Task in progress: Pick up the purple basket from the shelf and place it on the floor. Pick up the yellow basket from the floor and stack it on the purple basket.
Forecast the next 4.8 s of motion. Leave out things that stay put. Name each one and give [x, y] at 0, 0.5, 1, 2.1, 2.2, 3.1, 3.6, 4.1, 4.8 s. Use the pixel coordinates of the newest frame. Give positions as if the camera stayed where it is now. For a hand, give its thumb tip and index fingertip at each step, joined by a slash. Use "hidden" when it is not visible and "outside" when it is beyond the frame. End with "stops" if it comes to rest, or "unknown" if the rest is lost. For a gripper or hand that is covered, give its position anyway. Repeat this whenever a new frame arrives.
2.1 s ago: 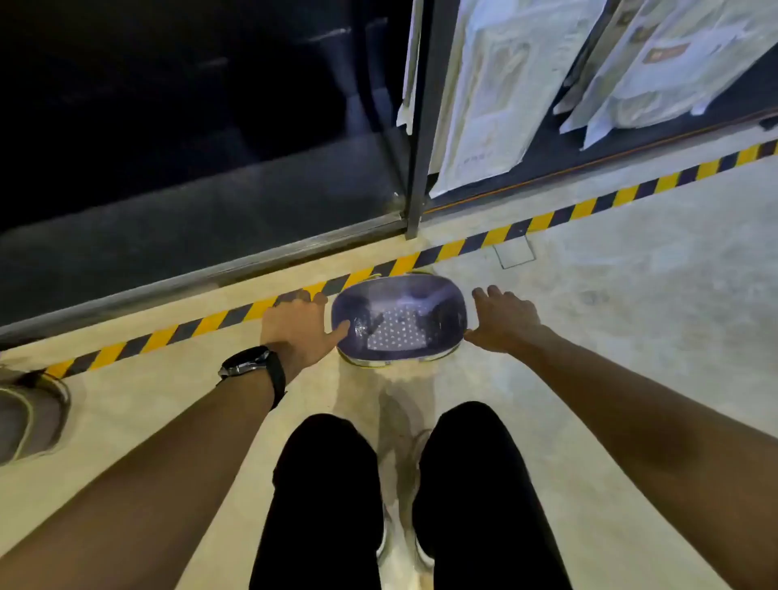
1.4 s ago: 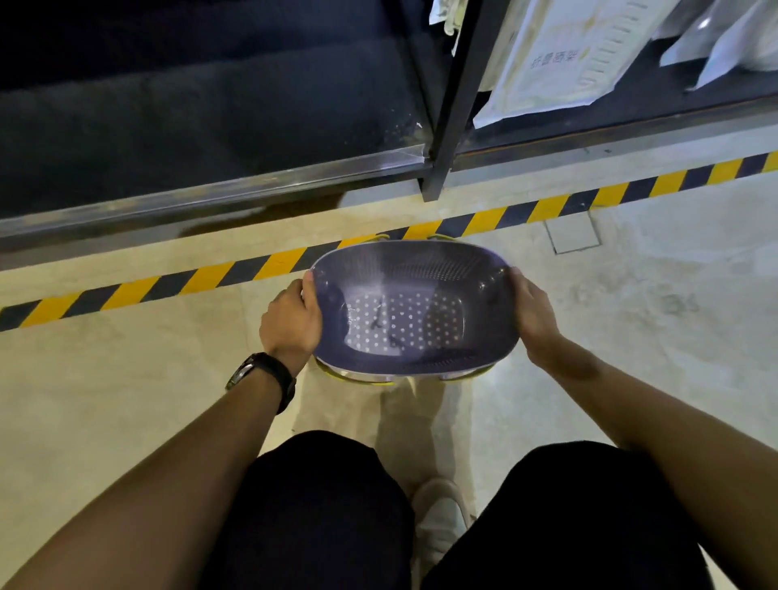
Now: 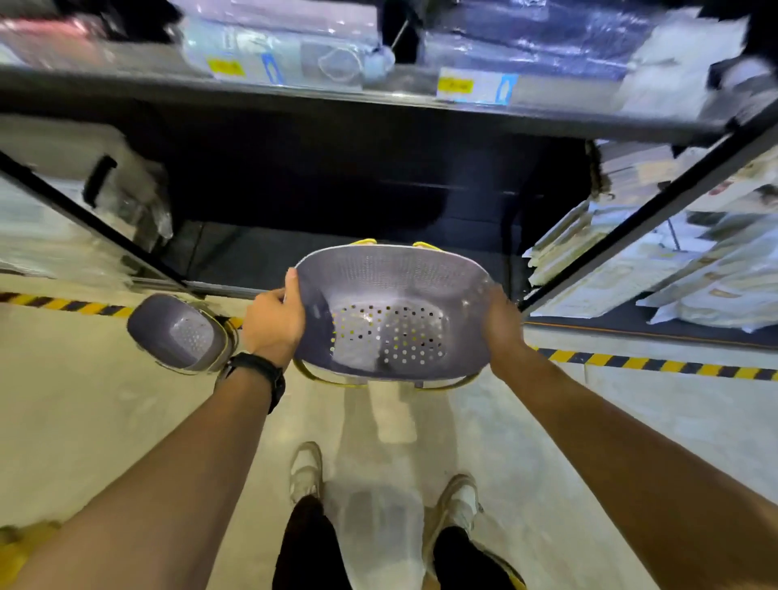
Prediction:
purple perforated basket with yellow handles: [391, 314] [329, 306] [353, 334] [375, 327] [375, 327] [373, 338] stops
left hand: [292, 269]/[298, 314] [195, 238]/[206, 284] [276, 303]/[281, 326] [313, 316]/[316, 333] [313, 316]/[315, 333] [339, 302]/[338, 267] [421, 327]/[443, 271] outside outside
right hand: [493, 286]/[480, 296] [390, 277]/[373, 284] [388, 314]/[378, 320] [401, 327]/[395, 329] [400, 327]/[394, 329] [406, 326]/[431, 295] [481, 425]/[547, 404] outside outside

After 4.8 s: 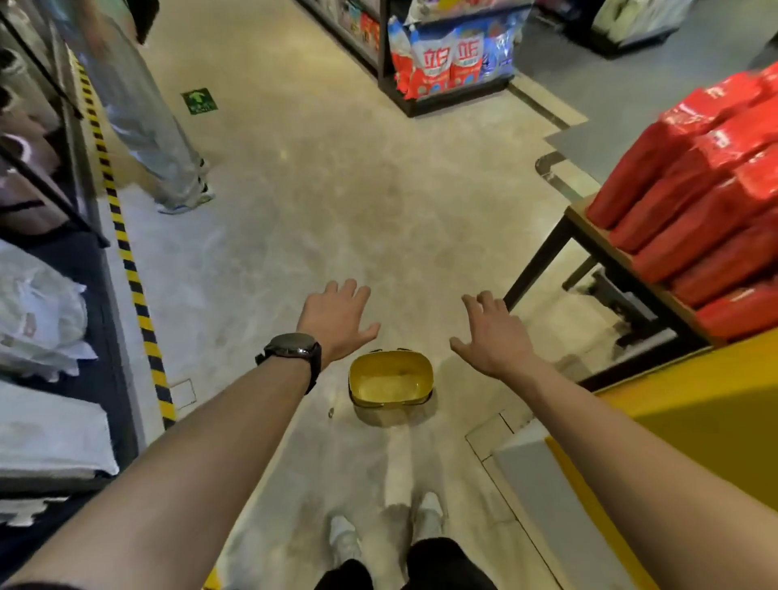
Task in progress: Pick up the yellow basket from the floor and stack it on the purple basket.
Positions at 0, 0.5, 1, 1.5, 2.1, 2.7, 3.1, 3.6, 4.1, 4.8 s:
yellow perforated basket with gray handles: [390, 380] [390, 380] [390, 380] [390, 380] [392, 374] [392, 375] [389, 370] [386, 330] [337, 274] [258, 319]
left hand: [378, 319]/[361, 290] [391, 324]/[373, 298] [382, 366]/[368, 349] [366, 379]/[354, 361] [352, 365]/[348, 370] [349, 365]/[351, 381] [346, 361]/[348, 379] [325, 316]/[329, 339] [238, 252]/[250, 289] [124, 362]/[169, 391]
right hand: [449, 336]/[466, 299] [467, 337]/[480, 304] [432, 375]/[442, 353] [418, 384]/[426, 362] [425, 367]/[427, 370] [432, 368]/[425, 376] [432, 361]/[424, 369] [443, 312]/[435, 318] [414, 227]/[400, 241] [311, 233]/[309, 252]

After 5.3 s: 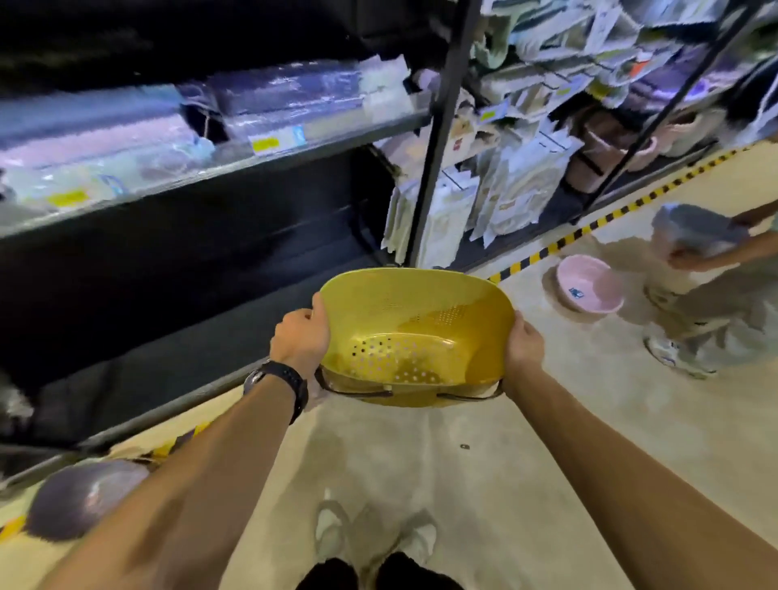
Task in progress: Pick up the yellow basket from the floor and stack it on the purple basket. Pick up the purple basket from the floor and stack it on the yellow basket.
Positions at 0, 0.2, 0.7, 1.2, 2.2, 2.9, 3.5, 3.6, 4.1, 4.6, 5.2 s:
yellow perforated basket with gray handles: [416, 335] [321, 328] [240, 324] [261, 350] [286, 375] [286, 375] [286, 374] [285, 374] [269, 387] stops
left hand: [317, 293]/[323, 331] [206, 305]/[224, 346] [118, 347]/[153, 374] [173, 365]/[195, 388] [230, 385]/[229, 394] [233, 382]/[240, 394] [232, 383]/[239, 394] [234, 381]/[236, 393] [224, 385]/[197, 370] [53, 407]/outside outside
right hand: [520, 309]/[504, 319] [416, 287]/[406, 299] [311, 257]/[312, 274] [318, 303]/[317, 312] [323, 340]/[322, 340] [325, 340]/[325, 338] [325, 340]/[325, 338] [321, 340]/[323, 337] [265, 356]/[256, 328] [140, 358]/[108, 314] outside

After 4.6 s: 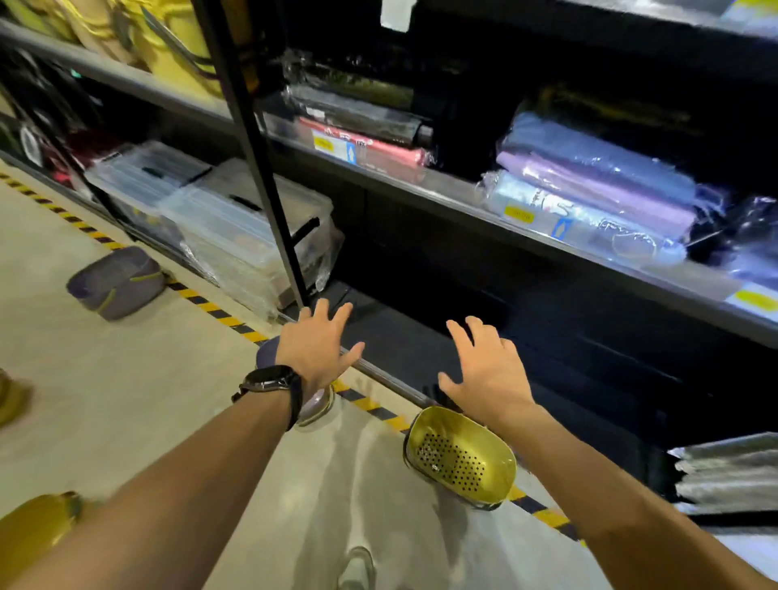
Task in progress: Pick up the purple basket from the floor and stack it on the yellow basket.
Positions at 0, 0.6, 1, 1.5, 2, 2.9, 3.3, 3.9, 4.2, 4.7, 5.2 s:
left hand: [362, 340]/[346, 298] [118, 350]/[78, 291] outside [27, 277]/[2, 228] outside [54, 174]/[58, 144] [106, 157]/[119, 132] [125, 177]/[150, 152] [125, 181]/[151, 155] [153, 174]/[180, 158] [178, 227]/[202, 215]
right hand: [437, 368]/[453, 314] [274, 333]/[284, 257] [143, 377]/[167, 297] [159, 305]/[189, 248] [114, 286]/[155, 235] [154, 218]/[195, 182] [173, 197]/[218, 167] [161, 249]/[213, 234] [162, 267]/[214, 254] [178, 245]/[222, 244] [196, 286]/[234, 292]

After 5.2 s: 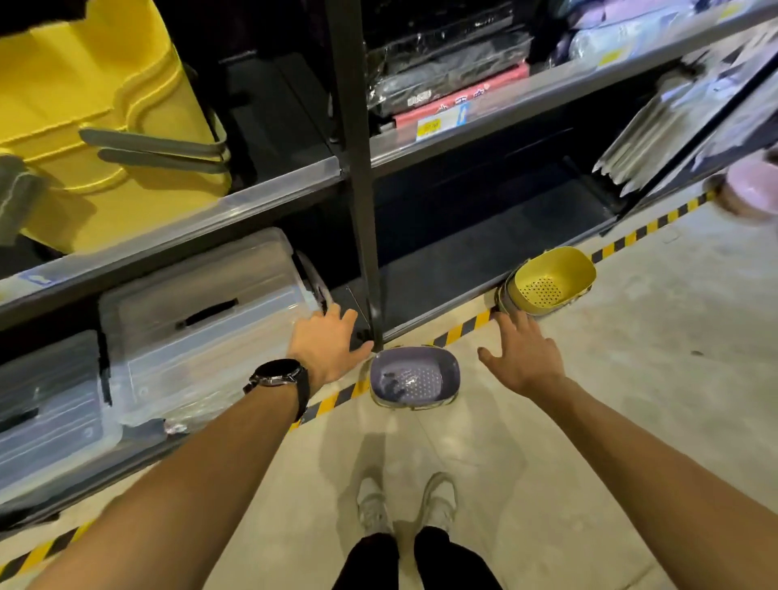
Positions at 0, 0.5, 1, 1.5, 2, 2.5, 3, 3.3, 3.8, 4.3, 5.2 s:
purple perforated basket with yellow handles: [413, 377] [413, 377] [413, 377] [414, 375] [415, 375] [452, 367] [547, 311] [598, 283] [683, 290] [752, 246] [755, 131]
left hand: [372, 340]/[349, 316] [387, 382]/[374, 364] [380, 369]/[368, 358] [370, 359]/[373, 374] [373, 356]/[376, 374] [401, 340]/[404, 363] [464, 254]/[463, 294] [500, 201]/[485, 244] [581, 195]/[568, 243] [649, 165]/[637, 211] [658, 99]/[659, 138]
right hand: [471, 346]/[493, 316] [452, 385]/[466, 367] [453, 363]/[467, 354] [458, 361]/[452, 360] [460, 360]/[451, 362] [510, 355]/[496, 357] [663, 300]/[631, 308] [769, 276]/[718, 284] outside outside outside

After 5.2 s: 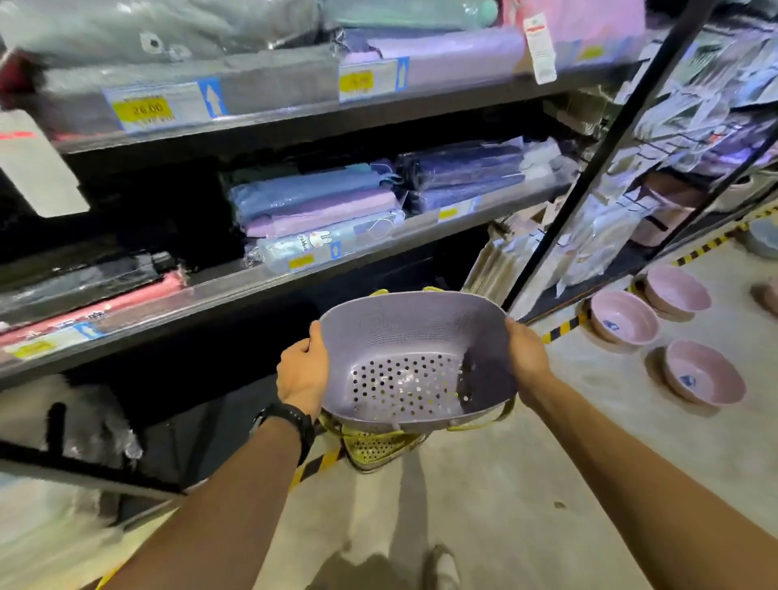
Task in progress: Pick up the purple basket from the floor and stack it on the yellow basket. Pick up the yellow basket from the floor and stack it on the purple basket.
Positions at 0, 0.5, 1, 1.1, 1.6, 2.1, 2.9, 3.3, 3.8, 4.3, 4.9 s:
purple perforated basket with yellow handles: [416, 360] [418, 369] [415, 355] [419, 356] [401, 391] [390, 413] [390, 417] [390, 421] stops
left hand: [314, 322]/[321, 361] [316, 352]/[331, 391] [315, 348]/[329, 389] [322, 355]/[339, 393] [331, 392]/[344, 418] [336, 415]/[347, 429] [337, 419]/[347, 432] [337, 418]/[343, 431] [312, 424]/[275, 408] [256, 478]/[192, 476] outside
right hand: [504, 320]/[487, 332] [486, 314]/[473, 327] [474, 296]/[463, 309] [471, 296]/[461, 311] [441, 348]/[436, 358] [420, 374]/[416, 378] [421, 381]/[417, 385] [420, 378]/[420, 378] [385, 369]/[372, 330] [341, 370]/[313, 320] outside

